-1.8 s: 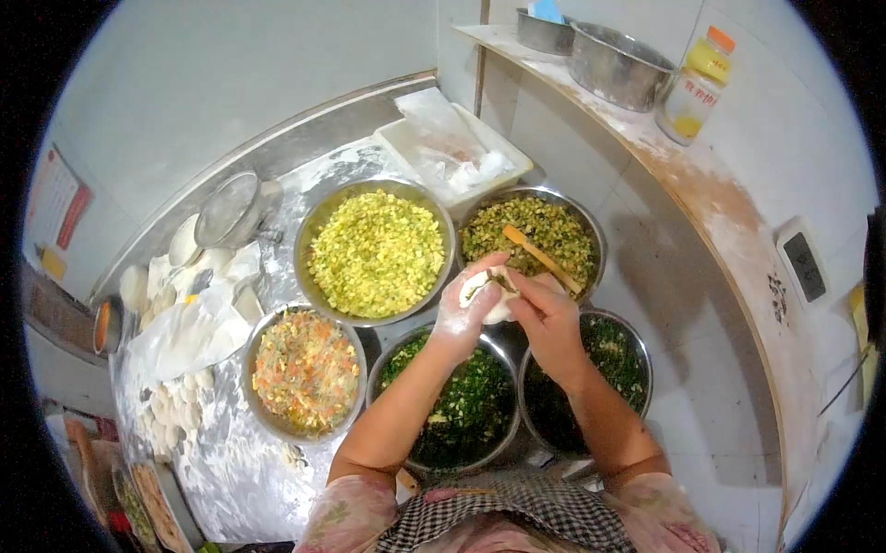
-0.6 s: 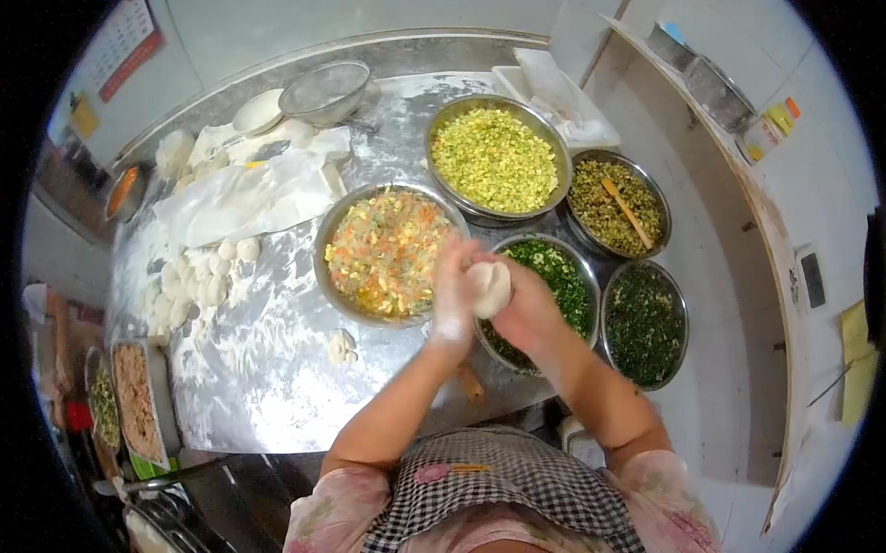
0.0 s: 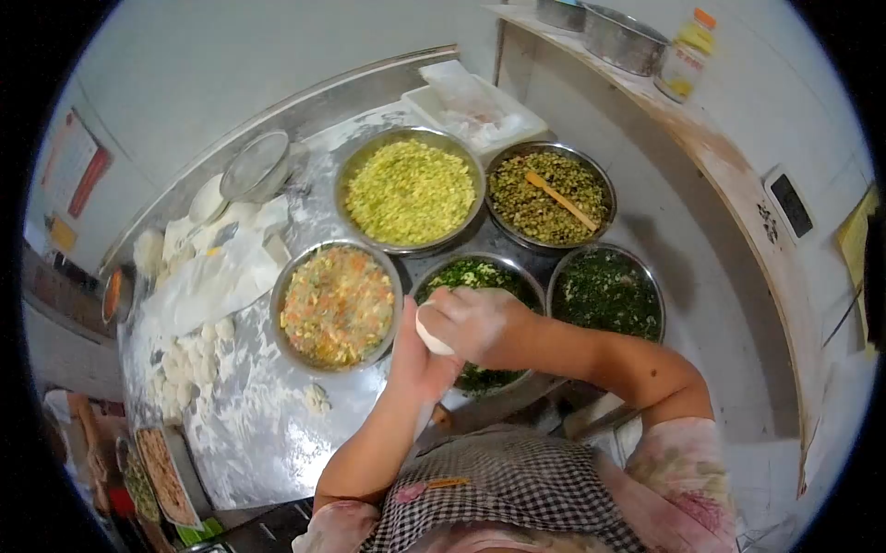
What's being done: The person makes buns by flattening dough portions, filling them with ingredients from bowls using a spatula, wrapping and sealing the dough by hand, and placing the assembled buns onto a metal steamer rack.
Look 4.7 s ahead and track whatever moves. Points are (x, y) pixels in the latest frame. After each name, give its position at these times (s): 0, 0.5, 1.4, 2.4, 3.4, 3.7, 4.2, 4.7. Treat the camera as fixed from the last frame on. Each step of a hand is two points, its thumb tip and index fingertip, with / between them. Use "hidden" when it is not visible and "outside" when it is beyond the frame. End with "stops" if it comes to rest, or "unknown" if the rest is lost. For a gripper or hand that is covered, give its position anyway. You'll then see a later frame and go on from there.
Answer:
white dough bun: (433, 329) (462, 320) (419, 305) (311, 487) outside outside outside hidden
left hand: (410, 297)/(453, 290) (443, 290)/(468, 295) (398, 281)/(420, 280) (282, 479)/(296, 463) outside outside outside unknown
right hand: (446, 339)/(438, 318) (479, 288)/(472, 278) (507, 151)/(508, 151) (307, 486)/(295, 475) outside outside outside unknown

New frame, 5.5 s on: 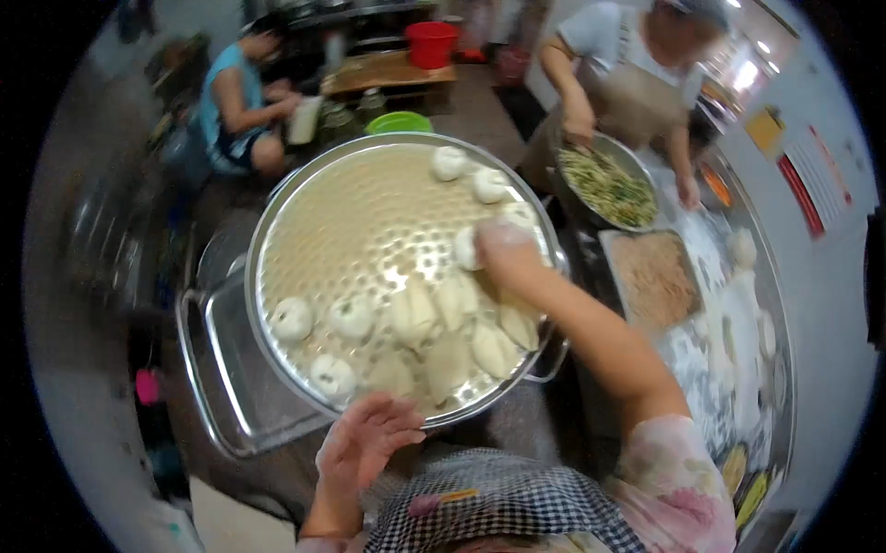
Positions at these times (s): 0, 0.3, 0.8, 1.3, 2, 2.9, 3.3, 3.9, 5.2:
white dough bun: hidden hidden hidden hidden hidden (682, 425) (722, 455) (722, 534) (721, 550)
left hand: (336, 429)/(382, 393) (391, 426)/(430, 390) (654, 416)/(649, 403) (718, 381)/(722, 380) (689, 434)/(692, 428) (684, 423)/(680, 414) (725, 446)/(719, 444) (720, 542)/(720, 537) outside/(726, 547)
right hand: (480, 252)/(484, 242) (463, 253)/(458, 238) (677, 358)/(681, 333) (658, 482)/(667, 465) (719, 442)/(718, 436) (703, 464)/(705, 455) (735, 460)/(729, 457) outside outside

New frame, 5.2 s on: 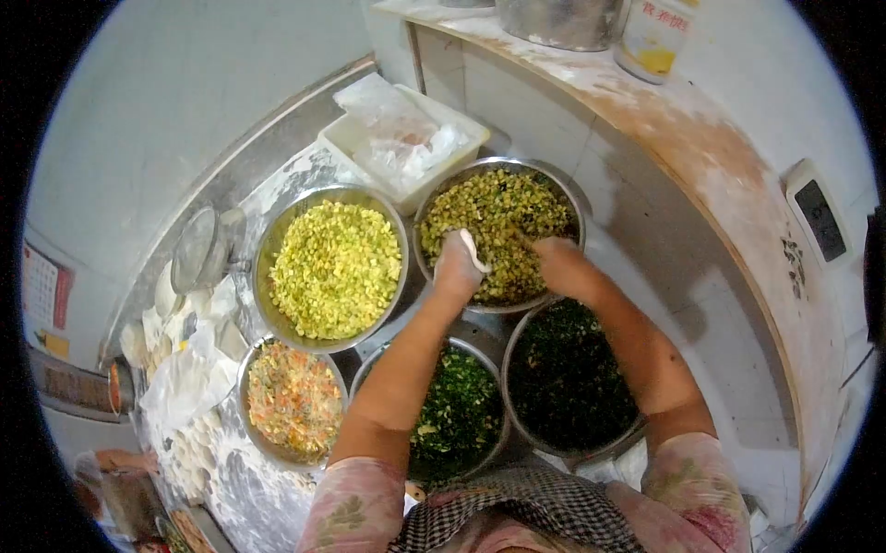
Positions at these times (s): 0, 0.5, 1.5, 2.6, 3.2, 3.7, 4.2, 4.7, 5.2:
white dough bun: (471, 252) (480, 261) (461, 240) (445, 265) (359, 466) (243, 545) (266, 549) (242, 540) (253, 533)
wooden spatula: (527, 242) (516, 267) (518, 219) (503, 229) (514, 255) stops
left hand: (491, 265)/(462, 235) (491, 274)/(469, 241) (484, 252)/(465, 224) (465, 271)/(457, 240) (396, 476)/(342, 411) (259, 540)/(243, 529) (246, 551)/(251, 537) (224, 540)/(227, 522) (231, 523)/(236, 507)
right hand: (538, 265)/(526, 256) (534, 289)/(524, 288) (543, 255)/(533, 234) (522, 266)/(512, 240) (374, 455)/(363, 443) outside (257, 527)/(255, 524) (253, 544)/(259, 538) (263, 541)/(250, 532)

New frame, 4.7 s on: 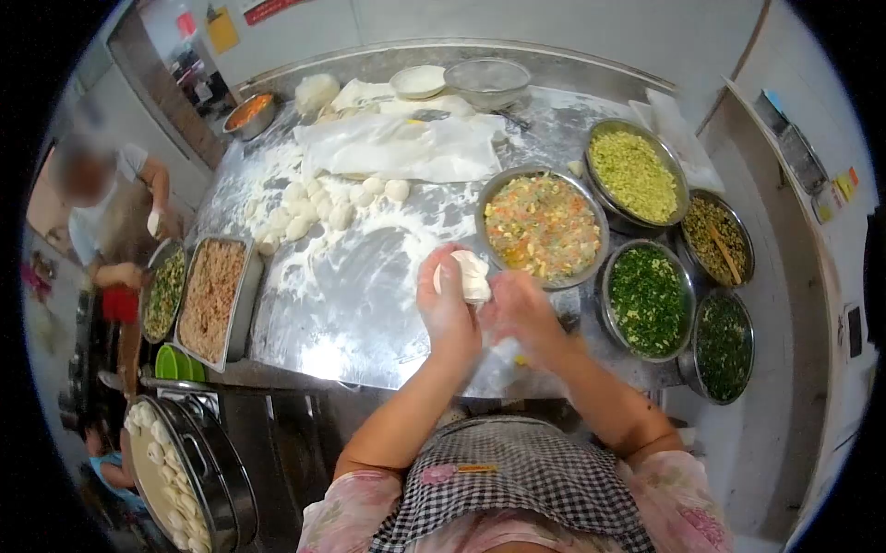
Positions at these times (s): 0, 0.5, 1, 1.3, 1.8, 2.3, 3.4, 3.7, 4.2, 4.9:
white dough bun: (464, 278) (608, 260) (663, 302) (671, 303) (638, 275) (621, 268) (606, 284) (603, 270) (508, 280) (141, 511)
left hand: (445, 259)/(454, 249) (536, 237)/(548, 231) (596, 268)/(614, 281) (611, 280)/(624, 299) (587, 267)/(599, 283) (570, 265)/(584, 277) (553, 280)/(571, 290) (554, 266)/(568, 276) (468, 275)/(486, 275) (160, 503)/(159, 478)
right hand: (498, 286)/(495, 288) (584, 271)/(584, 252) (623, 306)/(616, 288) (638, 313)/(630, 298) (706, 214)/(704, 215) (693, 201)/(693, 200) (708, 216)/(710, 217) (712, 210)/(712, 212) (520, 295)/(520, 289) (171, 491)/(159, 481)

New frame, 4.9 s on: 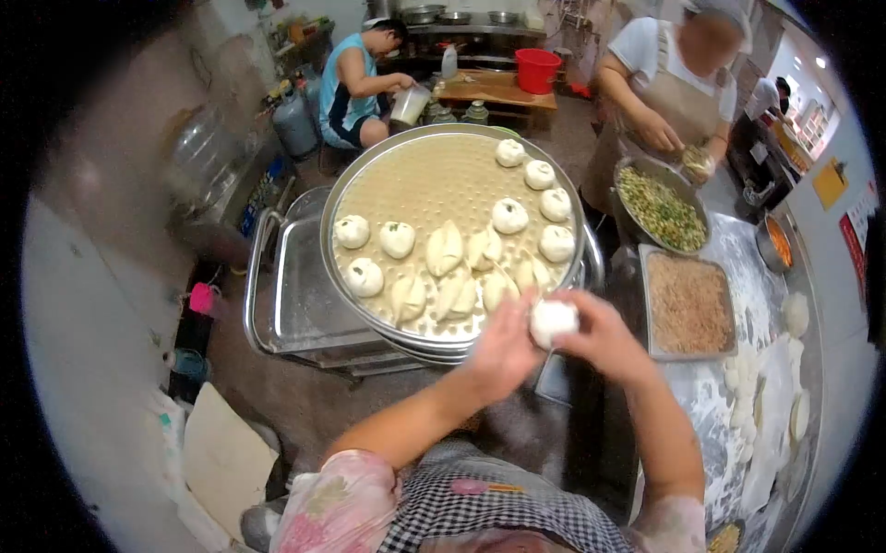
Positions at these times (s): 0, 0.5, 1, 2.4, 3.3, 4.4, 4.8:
white dough bun: (552, 322) (414, 192) (581, 226) hidden hidden hidden hidden
left hand: (517, 308)/(547, 294) (432, 318)/(482, 323) (671, 398)/(665, 409) (693, 496)/(708, 483) (702, 513)/(706, 511) unknown
right hand: (556, 344)/(550, 301) (421, 213)/(419, 184) (667, 383)/(664, 386) (682, 537)/(676, 535) (725, 516)/(719, 516) unknown

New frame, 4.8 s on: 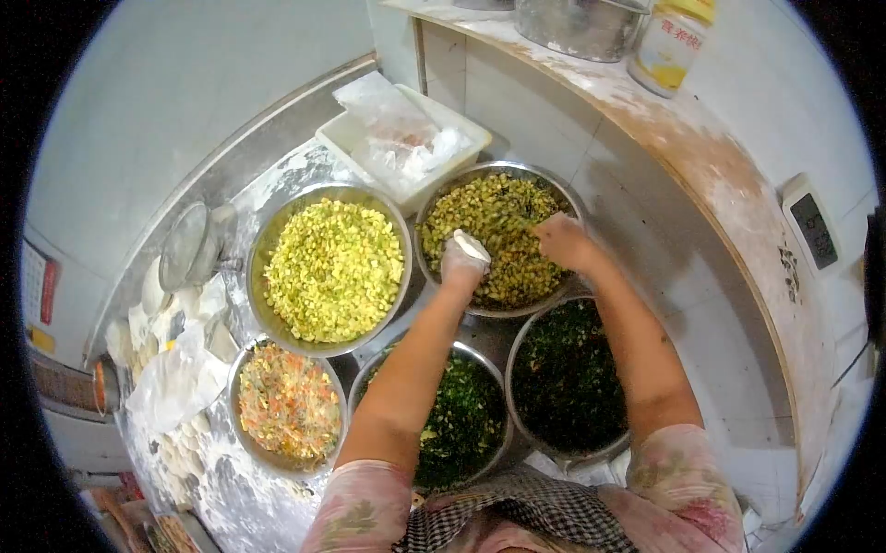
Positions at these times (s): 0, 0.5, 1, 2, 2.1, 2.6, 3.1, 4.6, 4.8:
white dough bun: (471, 247) (479, 256) (489, 267) (468, 245) (477, 252) (476, 264) (459, 254) outside outside
wooden spatula: (534, 231) (537, 252) (523, 278) (523, 230) (524, 225) (501, 216) (506, 235) (431, 539) (431, 539)
left hand: (477, 242)/(475, 244) (487, 255)/(478, 244) (495, 284)/(478, 254) (493, 255)/(474, 227) (500, 259)/(480, 228) (501, 298)/(496, 239) (473, 271)/(462, 241) outside outside
right hand: (546, 243)/(542, 241) (550, 276)/(541, 271) (540, 296)/(531, 292) (547, 267)/(536, 253) (529, 270)/(523, 264) (532, 262)/(523, 248) (555, 265)/(532, 244) outside outside

